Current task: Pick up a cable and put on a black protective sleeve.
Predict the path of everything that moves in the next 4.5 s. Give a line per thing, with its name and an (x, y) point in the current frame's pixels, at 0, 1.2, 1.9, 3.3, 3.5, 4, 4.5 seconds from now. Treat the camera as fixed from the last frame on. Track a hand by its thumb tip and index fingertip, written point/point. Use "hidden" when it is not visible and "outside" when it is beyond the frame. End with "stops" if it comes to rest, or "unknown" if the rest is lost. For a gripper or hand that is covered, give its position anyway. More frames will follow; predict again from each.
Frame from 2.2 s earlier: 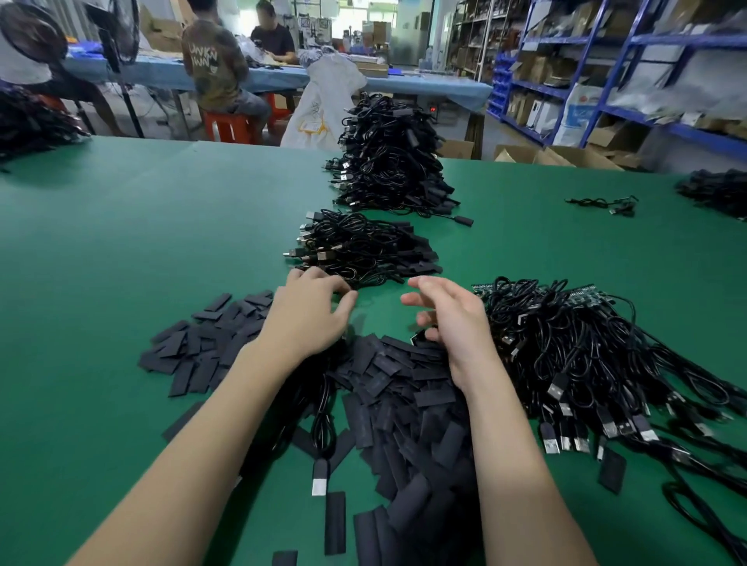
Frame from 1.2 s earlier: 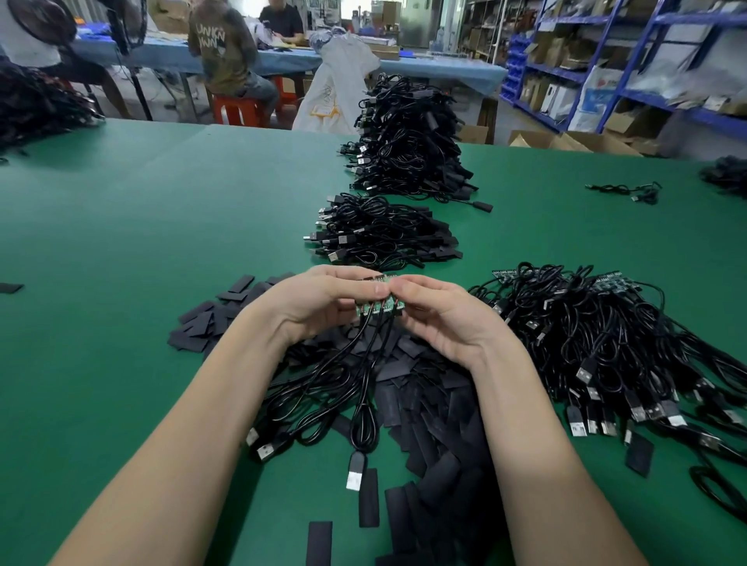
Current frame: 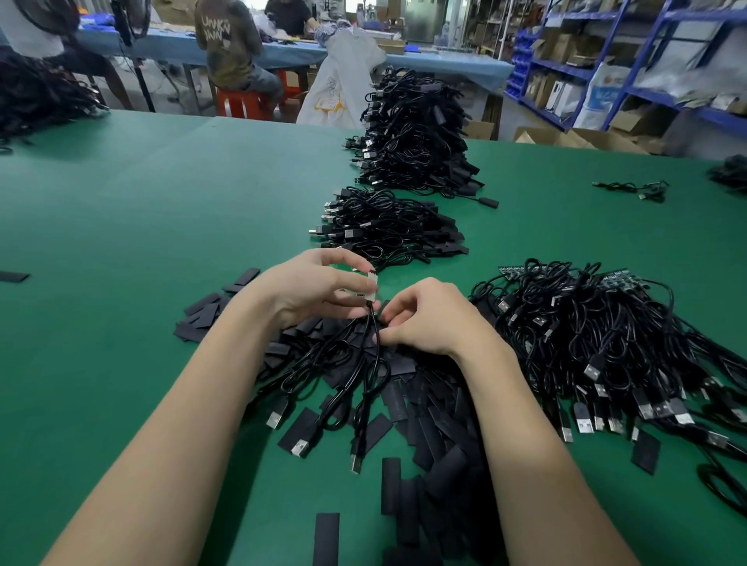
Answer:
black USB cable: (370, 385) (375, 371) (375, 370) (373, 372) (372, 368) (386, 343) (383, 341)
black protective sleeve: hidden (420, 273) (431, 274) (435, 275) (429, 279) (448, 264) (437, 265)
left hand: (376, 287)/(373, 272) (411, 290)/(411, 281) (414, 300)/(415, 283) (415, 307)/(413, 288) (412, 303)/(410, 284) (423, 291)/(418, 286) (424, 288)/(420, 282)
right hand: (371, 338)/(380, 324) (411, 284)/(421, 278) (438, 262)/(432, 259) (430, 275)/(426, 271) (426, 280)/(423, 275) (446, 260)/(442, 260) (431, 266)/(427, 265)

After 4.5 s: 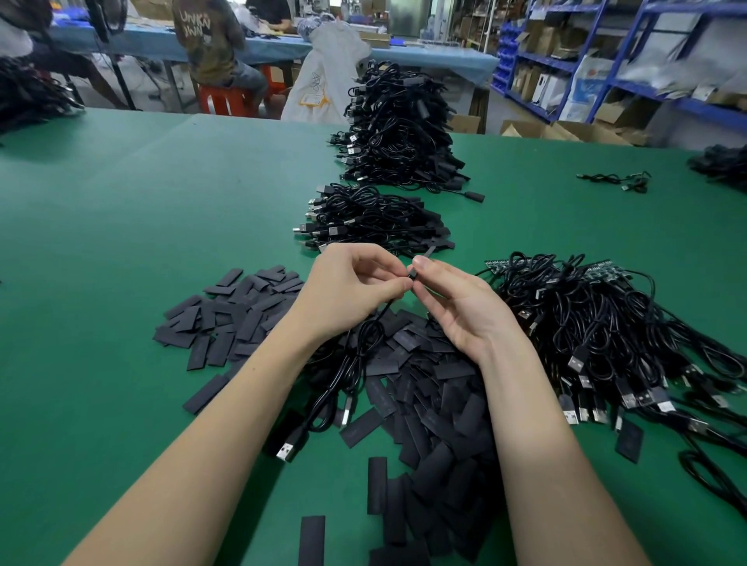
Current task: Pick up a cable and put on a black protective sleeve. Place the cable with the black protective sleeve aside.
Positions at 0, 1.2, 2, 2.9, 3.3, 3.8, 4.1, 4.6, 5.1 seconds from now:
black USB cable: (369, 340) (376, 335) (398, 232) hidden hidden hidden hidden hidden hidden
black USB cable: (324, 399) (324, 399) (324, 399) (324, 399) (324, 399) (331, 398) (331, 400) (361, 384) (353, 382)
black USB cable: hidden hidden hidden (292, 366) (292, 366) (301, 373) (305, 375) (299, 370) (299, 370)
black protective sleeve: (421, 261) (422, 261) (463, 210) hidden hidden hidden hidden hidden hidden
left hand: (409, 285)/(405, 278) (417, 286)/(404, 277) (407, 224)/(421, 228) (389, 183)/(388, 172) (354, 284)/(349, 286) (379, 277)/(370, 267) (384, 274)/(384, 269) (363, 267)/(351, 258) (371, 284)/(367, 278)
right hand: (415, 262)/(412, 262) (421, 252)/(425, 240) (491, 243)/(456, 247) (461, 246)/(432, 256) (425, 260)/(410, 265) (370, 275)/(374, 270) (383, 274)/(378, 269) (395, 267)/(400, 269) (409, 324)/(382, 316)

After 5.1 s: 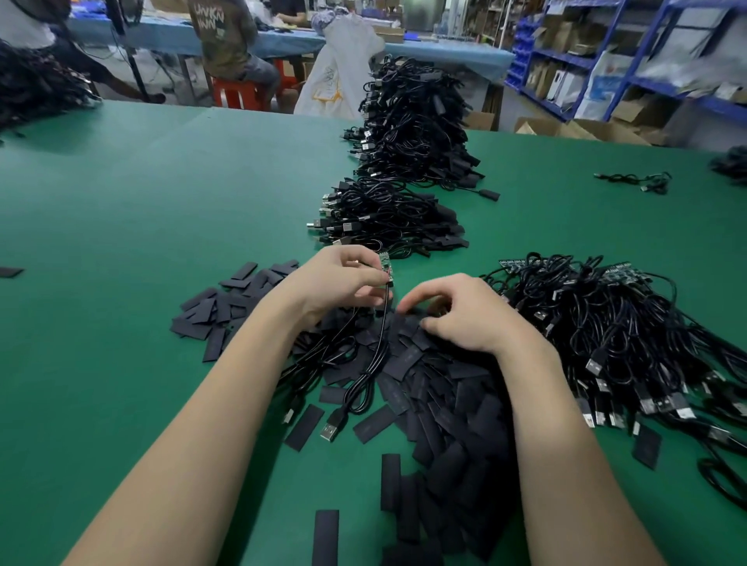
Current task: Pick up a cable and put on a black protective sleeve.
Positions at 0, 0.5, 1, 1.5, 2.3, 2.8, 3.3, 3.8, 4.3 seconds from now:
black USB cable: (365, 379) (366, 380) (366, 381) (366, 381) (362, 381) (360, 381) (357, 379) (365, 367) (367, 360)
black protective sleeve: hidden (409, 317) (419, 284) (424, 275) (456, 250) (456, 253) (442, 266) (446, 259) (438, 261)
left hand: (385, 281)/(382, 275) (390, 280)/(385, 272) (406, 278)/(401, 273) (412, 279)/(410, 276) (427, 280)/(431, 276) (425, 284)/(434, 280) (423, 283)/(419, 271) (421, 290)/(413, 283) (424, 285)/(417, 283)
right hand: (422, 323)/(396, 314) (404, 327)/(399, 314) (417, 298)/(419, 285) (420, 290)/(424, 277) (454, 256)/(449, 245) (454, 260)/(449, 249) (439, 273)/(430, 260) (438, 266)/(437, 258) (432, 268)/(427, 261)

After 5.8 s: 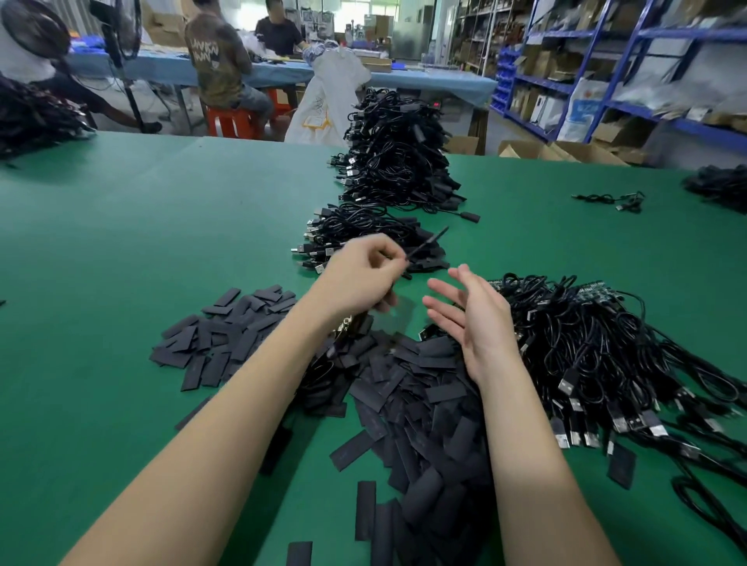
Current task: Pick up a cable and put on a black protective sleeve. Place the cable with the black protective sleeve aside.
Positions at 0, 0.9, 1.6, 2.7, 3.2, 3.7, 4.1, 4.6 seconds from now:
black USB cable: hidden (303, 379) (307, 374) (351, 372) (348, 355) (328, 361) stops
black USB cable: hidden (291, 386) (290, 383) (306, 381) (309, 378) hidden hidden hidden
left hand: (401, 261)/(404, 268) (360, 202)/(350, 190) (364, 300)/(361, 296) (385, 279)/(390, 279) (398, 291)/(396, 289) (374, 299)/(375, 295) stops
right hand: (461, 265)/(447, 270) (446, 272)/(432, 273) (390, 284)/(395, 287) (388, 285)/(381, 283) (407, 289)/(403, 284) (396, 369)/(404, 355) (400, 328)/(402, 316) (375, 321)/(396, 313)

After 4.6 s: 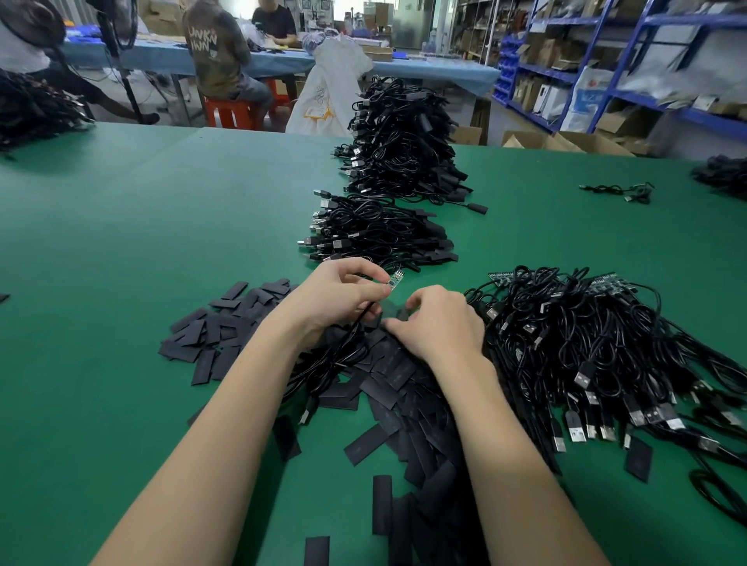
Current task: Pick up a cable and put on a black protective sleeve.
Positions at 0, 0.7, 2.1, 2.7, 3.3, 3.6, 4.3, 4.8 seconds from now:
black USB cable: (338, 354) (338, 351) (341, 355) (341, 360) (354, 352) (364, 347) (365, 346) (373, 341)
black protective sleeve: (400, 317) (403, 297) (435, 266) (433, 268) (429, 273) (439, 267) (431, 271) (427, 266)
left hand: (389, 291)/(388, 285) (396, 292)/(395, 286) (404, 298)/(404, 292) (405, 306)/(411, 299) (407, 290)/(403, 283) (411, 290)/(405, 288) (411, 289)/(405, 289) (411, 289)/(407, 283)
right hand: (384, 314)/(405, 306) (391, 291)/(402, 290) (429, 271)/(435, 264) (434, 273)/(429, 260) (430, 275)/(423, 262) (437, 270)/(433, 262) (428, 272)/(423, 266) (426, 265)/(432, 246)

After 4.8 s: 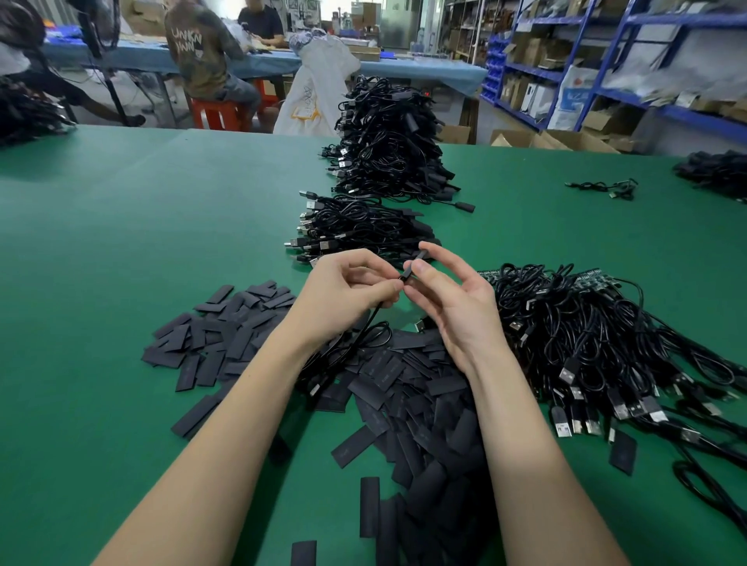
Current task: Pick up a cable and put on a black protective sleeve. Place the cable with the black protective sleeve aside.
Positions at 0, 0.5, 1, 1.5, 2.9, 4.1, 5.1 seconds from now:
black USB cable: (360, 342) (360, 340) (371, 314) (367, 197) hidden hidden hidden
black USB cable: hidden hidden hidden (299, 357) (314, 353) (325, 354) (350, 343)
black protective sleeve: (413, 265) (415, 267) (431, 247) hidden hidden hidden hidden
black protective sleeve: hidden hidden hidden hidden hidden (395, 293) (423, 263)
left hand: (398, 288)/(394, 283) (403, 283)/(397, 279) (395, 280)/(394, 287) (385, 170)/(391, 173) (354, 297)/(359, 287) (375, 287)/(371, 281) (395, 291)/(398, 285)
right hand: (413, 264)/(418, 245) (411, 267)/(416, 254) (449, 259)/(447, 258) (430, 269)/(419, 269) (372, 334)/(362, 320) (386, 309)/(393, 293) (421, 262)/(416, 259)

